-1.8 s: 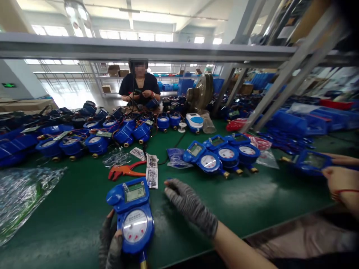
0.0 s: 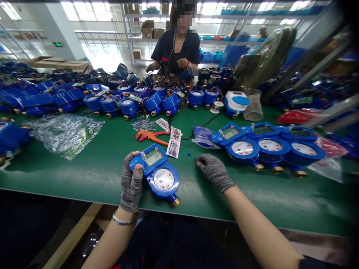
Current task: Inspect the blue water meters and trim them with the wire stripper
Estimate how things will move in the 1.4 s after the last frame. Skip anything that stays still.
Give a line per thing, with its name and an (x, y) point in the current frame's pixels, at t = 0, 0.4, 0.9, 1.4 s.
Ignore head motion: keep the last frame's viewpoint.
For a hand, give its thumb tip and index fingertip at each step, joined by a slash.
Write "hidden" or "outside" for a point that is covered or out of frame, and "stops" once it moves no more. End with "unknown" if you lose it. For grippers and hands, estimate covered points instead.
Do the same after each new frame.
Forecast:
blue water meter: (158, 170) (155, 170) (151, 166) (154, 165)
left hand: (138, 164)/(137, 155) (136, 166)/(137, 155) (135, 166)/(136, 156) (146, 162)/(140, 152)
right hand: (199, 162)/(198, 162) (171, 172)/(169, 169) (148, 182)/(144, 177) (151, 187)/(148, 182)

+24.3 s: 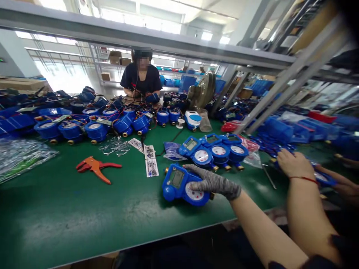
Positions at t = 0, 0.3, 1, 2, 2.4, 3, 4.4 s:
blue water meter: (186, 185) (169, 200) (137, 200) (136, 200) (139, 198) stops
right hand: (194, 184)/(186, 166) (175, 198)/(171, 178) (183, 191)/(180, 187) (185, 191)/(184, 193) (155, 200)/(151, 199) (157, 213)/(150, 199) (168, 176)/(166, 175)

